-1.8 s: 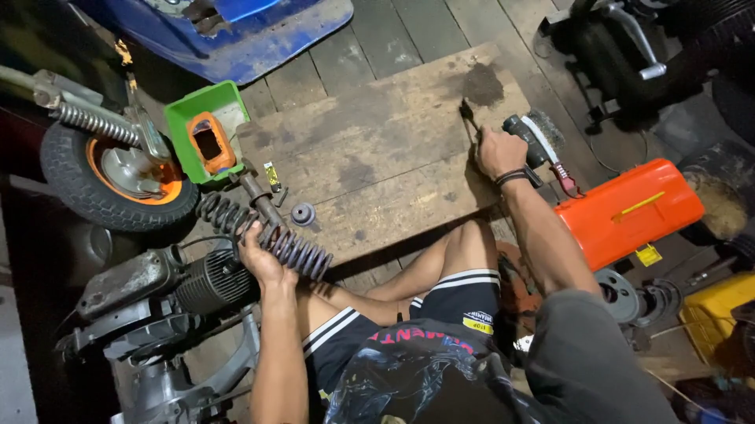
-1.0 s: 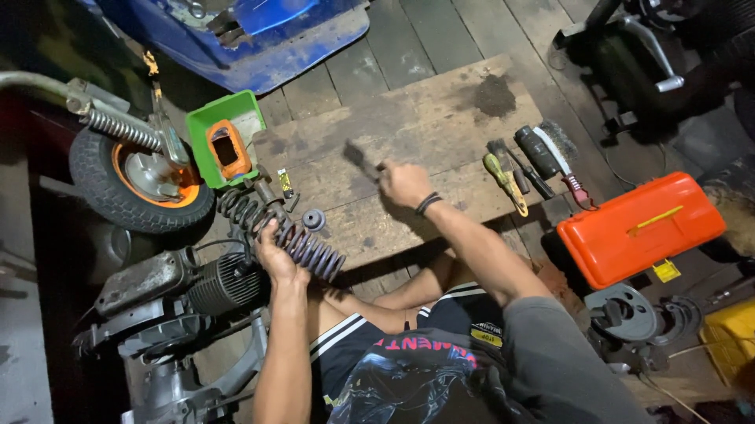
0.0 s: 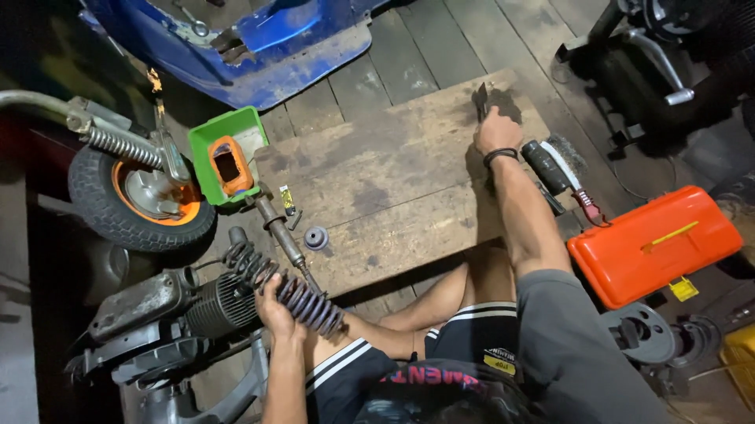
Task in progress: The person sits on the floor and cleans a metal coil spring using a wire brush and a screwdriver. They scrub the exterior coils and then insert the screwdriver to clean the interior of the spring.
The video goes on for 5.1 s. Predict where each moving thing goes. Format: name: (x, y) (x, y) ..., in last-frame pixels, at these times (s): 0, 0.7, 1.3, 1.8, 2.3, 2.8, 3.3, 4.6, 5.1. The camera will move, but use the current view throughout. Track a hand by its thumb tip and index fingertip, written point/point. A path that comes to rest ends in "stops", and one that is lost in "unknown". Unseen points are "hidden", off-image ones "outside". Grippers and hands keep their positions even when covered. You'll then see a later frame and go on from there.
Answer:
metal coil spring: (284, 290) (292, 283) (308, 283) (315, 288) (315, 322) (314, 331) (347, 277) (408, 252) (413, 250)
dark paintbrush: (483, 108) (441, 130) (490, 142) (494, 137) (452, 189) (511, 170) (519, 174) stops
left hand: (275, 271)/(272, 277) (287, 267)/(283, 270) (303, 265)/(299, 271) (306, 274)/(303, 277) (307, 305)/(306, 308) (304, 316)/(301, 318) (342, 260)/(338, 260) (423, 264)/(410, 215) (430, 266)/(417, 216)
right hand: (492, 122)/(497, 113) (454, 155)/(460, 148) (494, 168)/(502, 164) (500, 168)/(508, 161) (468, 215)/(476, 212) (525, 198)/(523, 191) (518, 213)/(533, 196) (415, 214)/(409, 216) (434, 213)/(431, 210)

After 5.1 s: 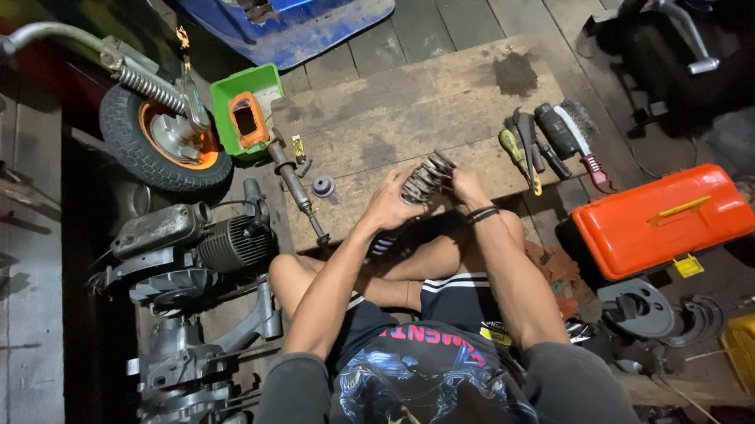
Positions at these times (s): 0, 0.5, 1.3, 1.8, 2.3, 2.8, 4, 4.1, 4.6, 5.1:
metal coil spring: (412, 198) (405, 169) (397, 168) (395, 162) (395, 162) (395, 160) (394, 157) stops
small screwdriver-like scraper: hidden (457, 180) (456, 185) (449, 188) (463, 149) (452, 148) (450, 155) (452, 148) (448, 159) (445, 150)
left hand: (427, 214)/(418, 166) (421, 182)/(419, 146) (420, 176)/(413, 147) (426, 166)/(409, 141) (423, 166)/(410, 145) (421, 164)/(410, 143) (419, 161)/(408, 139) stops
right hand: (437, 167)/(435, 165) (463, 183)/(461, 177) (464, 182)/(466, 179) (451, 191)/(453, 188) (463, 150)/(462, 150) (451, 150)/(451, 148) (450, 158)/(451, 155) (450, 151)/(451, 149) (445, 162)/(448, 161) (446, 154)/(449, 154)

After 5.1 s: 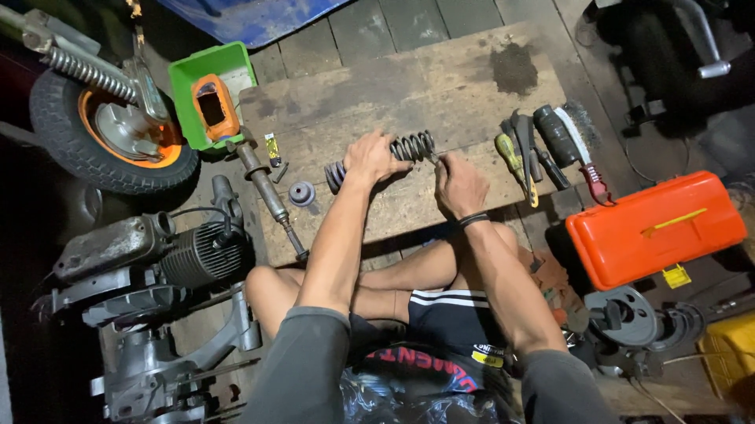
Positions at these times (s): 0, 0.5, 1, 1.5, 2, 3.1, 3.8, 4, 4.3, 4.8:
small screwdriver-like scraper: (438, 158) (447, 155) (444, 161) (440, 162) (435, 162) (447, 155) (446, 163) (449, 152) (447, 170) (448, 170)
right hand: (438, 162)/(442, 161) (446, 162)/(446, 159) (446, 165)/(448, 165) (438, 167)/(444, 168) (436, 163)/(443, 166) (446, 162)/(450, 159) (445, 166)/(449, 165) (448, 155)/(453, 158) (445, 173)/(450, 171) (448, 170)/(453, 174)

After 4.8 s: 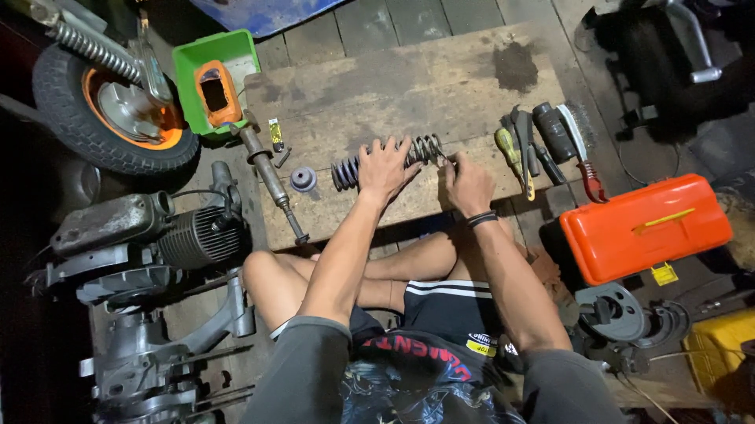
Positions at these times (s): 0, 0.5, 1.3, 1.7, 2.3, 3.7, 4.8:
metal coil spring: (387, 161) (386, 161) (385, 156) (384, 157) (382, 154) (401, 156) (374, 150)
left hand: (420, 166)/(407, 140) (414, 171)/(405, 141) (413, 163)/(404, 130) (416, 161)/(403, 136) (401, 166)/(396, 131) (410, 161)/(419, 149) (381, 153)/(392, 143)

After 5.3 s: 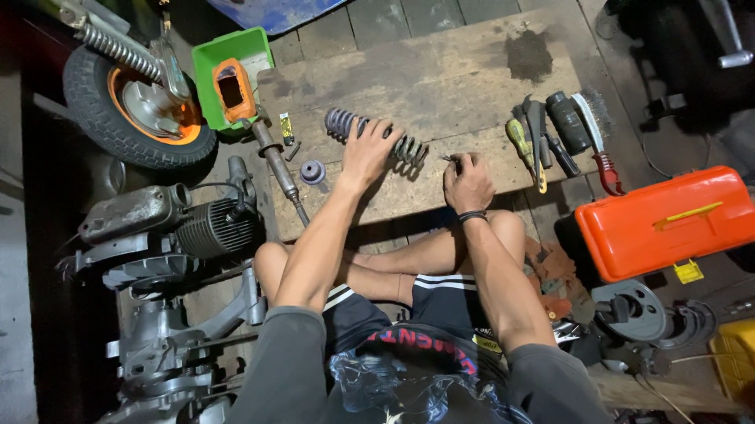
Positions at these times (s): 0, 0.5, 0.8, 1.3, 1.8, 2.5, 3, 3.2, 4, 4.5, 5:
metal coil spring: (376, 138) (377, 142) (371, 151) (366, 155) (369, 148) (370, 154) stops
small screwdriver-like scraper: (453, 160) (454, 160) (454, 160) (455, 161) (454, 160) (455, 160) (456, 158) (453, 158) (433, 155) (437, 144) (434, 150)
left hand: (393, 154)/(400, 132) (396, 171)/(404, 138) (383, 175)/(395, 144) (389, 162)/(397, 142) (404, 164)/(400, 138) (398, 164)/(401, 139) (409, 162)/(395, 137) stops
right hand: (452, 165)/(454, 160) (452, 165)/(455, 160) (452, 167)/(455, 159) (453, 166)/(456, 160) (453, 165)/(456, 159) (453, 165)/(456, 161) (455, 162)/(460, 157) (451, 159)/(453, 156) (429, 159)/(436, 156) (433, 148)/(440, 147) (429, 153)/(434, 151)

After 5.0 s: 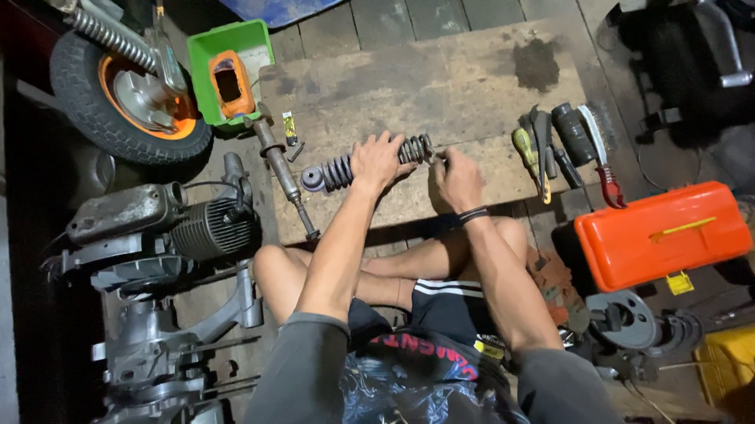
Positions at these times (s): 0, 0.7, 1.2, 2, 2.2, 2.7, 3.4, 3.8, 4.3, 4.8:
small screwdriver-like scraper: (441, 157) (444, 150) (446, 147) (463, 151) (448, 152) (443, 152) stops
right hand: (436, 160)/(441, 158) (442, 154)/(446, 153) (441, 150)/(444, 148) (457, 149)/(457, 147) (441, 154)/(443, 151) (434, 153)/(436, 148) stops

